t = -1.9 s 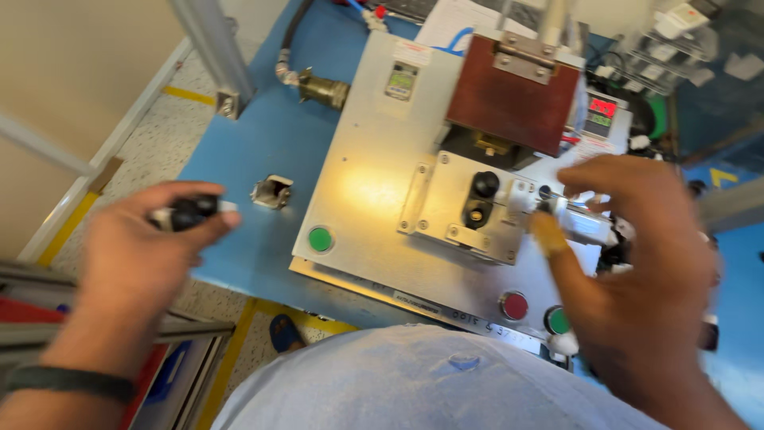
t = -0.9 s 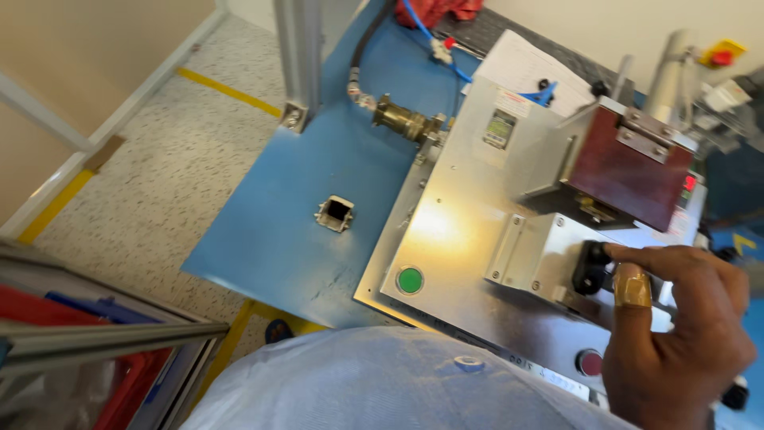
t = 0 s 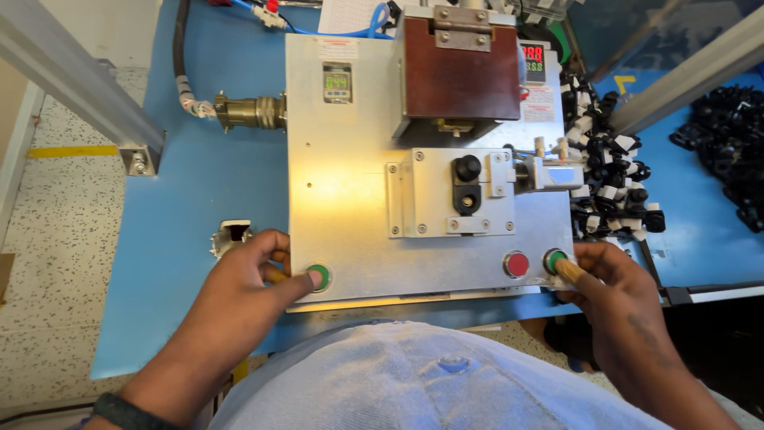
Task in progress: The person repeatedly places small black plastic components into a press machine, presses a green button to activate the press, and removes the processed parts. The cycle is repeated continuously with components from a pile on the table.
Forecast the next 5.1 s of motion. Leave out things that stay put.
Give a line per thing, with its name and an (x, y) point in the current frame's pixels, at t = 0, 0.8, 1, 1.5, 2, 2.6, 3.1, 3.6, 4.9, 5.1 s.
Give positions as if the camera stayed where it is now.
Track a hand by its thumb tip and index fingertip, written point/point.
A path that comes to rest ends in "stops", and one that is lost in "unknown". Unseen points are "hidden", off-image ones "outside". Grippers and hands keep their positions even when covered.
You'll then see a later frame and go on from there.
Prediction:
small black plastic component: (467, 184) (467, 184) (467, 184) (467, 184) (467, 184) (457, 173) (251, 283) (271, 274) (273, 280) (267, 277)
small black plastic component: hidden hidden hidden hidden hidden (524, 160) (465, 177) (446, 174) (456, 181) (453, 182)
left hand: (325, 271)/(310, 261) (323, 267)/(308, 258) (321, 269)/(306, 258) (313, 269)/(295, 262) (352, 223)/(321, 194) (466, 144)/(450, 139) (268, 254)/(264, 245) (320, 269)/(314, 262) (329, 294)/(311, 254) (323, 296)/(311, 260)
right hand: (566, 269)/(562, 257) (541, 253)/(540, 249) (540, 253)/(539, 252) (533, 261)/(526, 247) (527, 186)/(528, 169) (581, 169)/(571, 130) (459, 180)/(451, 151) (551, 246)/(565, 220) (465, 195)/(463, 190) (464, 182)/(456, 184)

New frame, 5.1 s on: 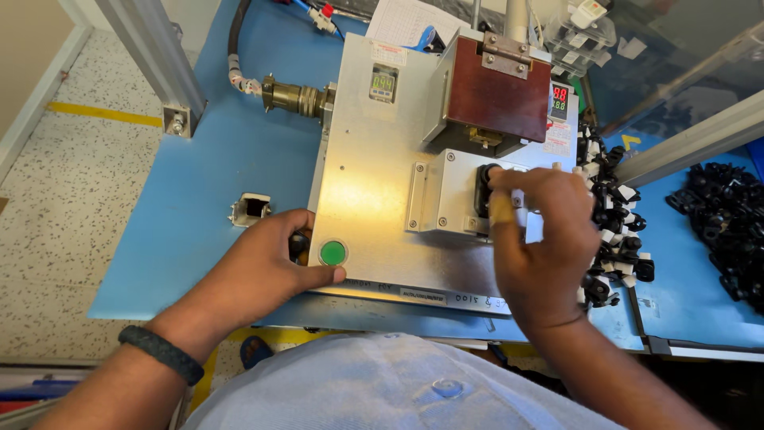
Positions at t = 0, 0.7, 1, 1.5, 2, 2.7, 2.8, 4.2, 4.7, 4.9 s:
small black plastic component: (297, 245) (301, 238) (304, 238) (290, 242) (334, 202) hidden hidden (294, 241) (266, 287) (242, 296)
small black plastic component: (487, 191) (494, 187) (494, 187) (494, 187) (494, 187) (510, 186) (506, 170) (308, 240) (287, 271) (268, 274)
small black plastic component: hidden hidden hidden hidden (566, 272) (541, 183) (518, 180) (469, 190) (485, 191) (486, 185)
left hand: (348, 273)/(338, 240) (337, 245)/(329, 241) (344, 249)/(333, 244) (335, 250)/(321, 249) (381, 208)/(360, 182) (527, 175)/(516, 163) (525, 143)/(511, 136) (347, 255)/(333, 246) (310, 271)/(303, 261) (293, 275)/(286, 274)
right hand: (506, 188)/(501, 187) (566, 224)/(585, 208) (557, 292)/(554, 281) (541, 277)/(538, 272) (573, 276)/(568, 256) (591, 191)/(582, 162) (562, 184)/(552, 157) (544, 287)/(544, 280) (497, 217)/(498, 189) (501, 196)/(501, 185)

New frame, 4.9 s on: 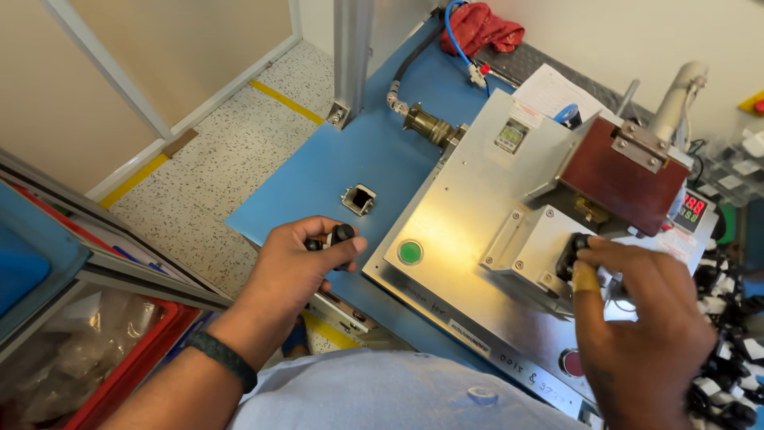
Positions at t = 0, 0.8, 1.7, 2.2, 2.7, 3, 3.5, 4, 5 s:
small black plastic component: (315, 244) (318, 212) (377, 212) (364, 198) (519, 222) (452, 200) (359, 171) (374, 214) hidden
small black plastic component: (343, 236) (338, 218) (391, 220) (377, 205) (543, 229) (582, 237) (375, 173) (393, 219) hidden
small black plastic component: (572, 257) (571, 255) (581, 263) (581, 263) (581, 263) (586, 269) (395, 190) hidden hidden
small black plastic component: hidden hidden hidden hidden (681, 427) (693, 335) (598, 270) (577, 263) (583, 268)
left hand: (361, 246)/(356, 245) (358, 231)/(359, 221) (409, 253)/(394, 241) (398, 232)/(383, 220) (562, 258)/(557, 227) (606, 272)/(601, 237) (401, 186)/(396, 177) (413, 252)/(401, 231) (182, 209)/(163, 189)
right hand: (584, 265)/(589, 254) (590, 240)/(591, 235) (607, 390)/(602, 385) (647, 410)/(631, 394) outside/(690, 413) (726, 347)/(726, 324) (577, 244)/(601, 247) (652, 327)/(696, 323) (589, 302)/(610, 275)

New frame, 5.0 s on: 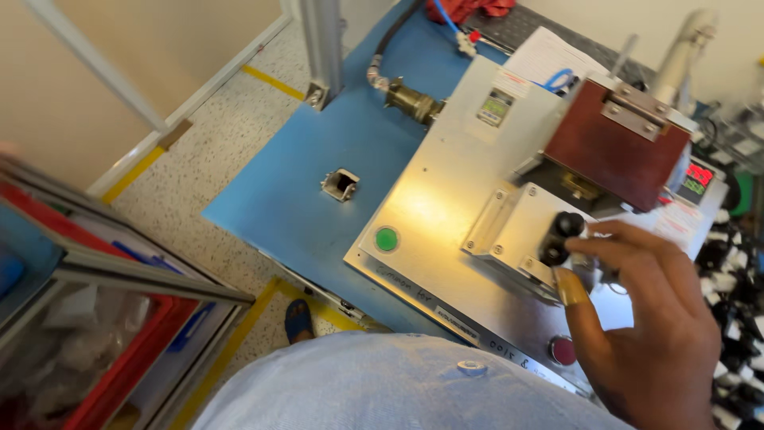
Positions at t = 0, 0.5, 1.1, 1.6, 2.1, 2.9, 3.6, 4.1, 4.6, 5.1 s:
small black plastic component: (560, 239) (561, 237) (553, 238) (561, 243) (561, 243) (561, 243) (411, 152) (352, 216) (350, 217) (355, 222)
small black plastic component: hidden hidden hidden hidden hidden (667, 304) (565, 239) (554, 238) stops
right hand: (563, 275)/(583, 244) (564, 249)/(572, 228) (564, 259)/(567, 235) (654, 382)/(690, 382) (600, 377)/(604, 364) (660, 315)/(669, 286) (560, 219)/(590, 219) (624, 264)/(679, 242) (600, 385)/(596, 368) (566, 254)/(596, 226)

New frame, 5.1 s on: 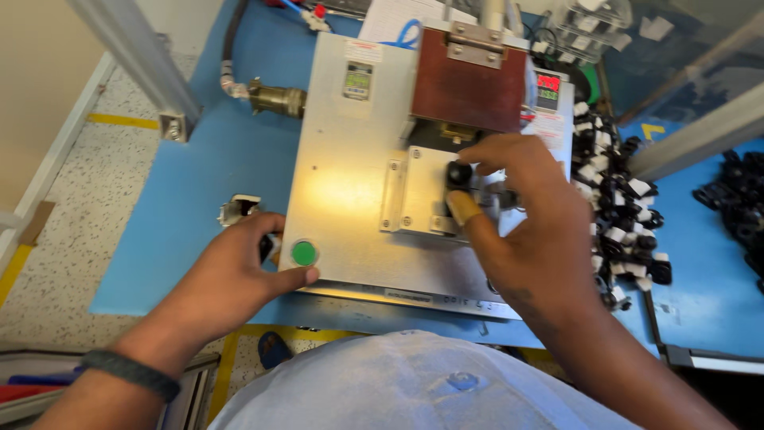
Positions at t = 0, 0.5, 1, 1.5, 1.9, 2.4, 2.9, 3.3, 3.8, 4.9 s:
small black plastic component: (267, 247) (271, 244) (272, 233) (271, 237) (263, 236) (237, 228) (399, 173) (416, 125) (250, 229) (246, 229)
small black plastic component: (458, 189) (458, 184) (455, 180) (461, 185) (461, 185) (461, 185) (461, 185) (459, 149) (272, 227) (268, 224)
small black plastic component: hidden hidden hidden hidden hidden hidden (553, 216) (493, 199) (472, 193) (453, 190)
left hand: (321, 273)/(303, 233) (314, 270)/(301, 227) (312, 267)/(298, 225) (317, 249)/(308, 240) (313, 247)/(303, 241) (286, 234)/(268, 222) (447, 189)/(430, 161) (464, 137)/(452, 122) (301, 239)/(281, 223) (297, 238)/(290, 222)
right hand: (466, 200)/(478, 165) (452, 183)/(456, 185) (458, 150)/(463, 158) (553, 283)/(578, 271) (539, 283)/(536, 282) (543, 259)/(538, 249) (565, 225)/(561, 207) (516, 204)/(514, 174) (457, 185)/(462, 163) (561, 254)/(581, 227)

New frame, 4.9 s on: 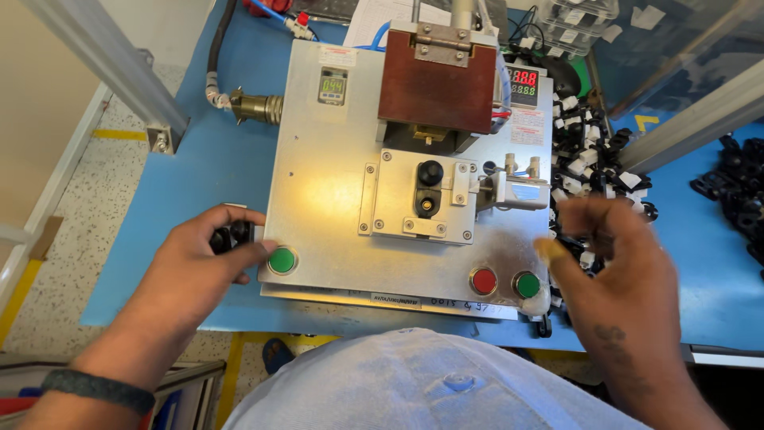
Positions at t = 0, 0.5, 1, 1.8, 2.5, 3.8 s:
small black plastic component: (221, 240) (170, 262) (203, 246) (230, 238) (214, 246) (191, 202)
small black plastic component: (241, 234) (200, 251) (226, 240) (245, 239) (237, 246) (207, 199)
small black plastic component: (427, 189) (430, 184) (419, 186) (421, 189) (421, 189) (232, 212)
left hand: (272, 247)/(267, 231) (225, 253)/(215, 255) (250, 248)/(255, 251) (286, 254)/(280, 244) (275, 259)/(261, 251) (241, 199)/(239, 191)
right hand: (539, 248)/(559, 219) (421, 197)/(416, 176) (413, 170)/(405, 168) (525, 290)/(540, 273) (520, 274)/(511, 267) (404, 183)/(414, 162)

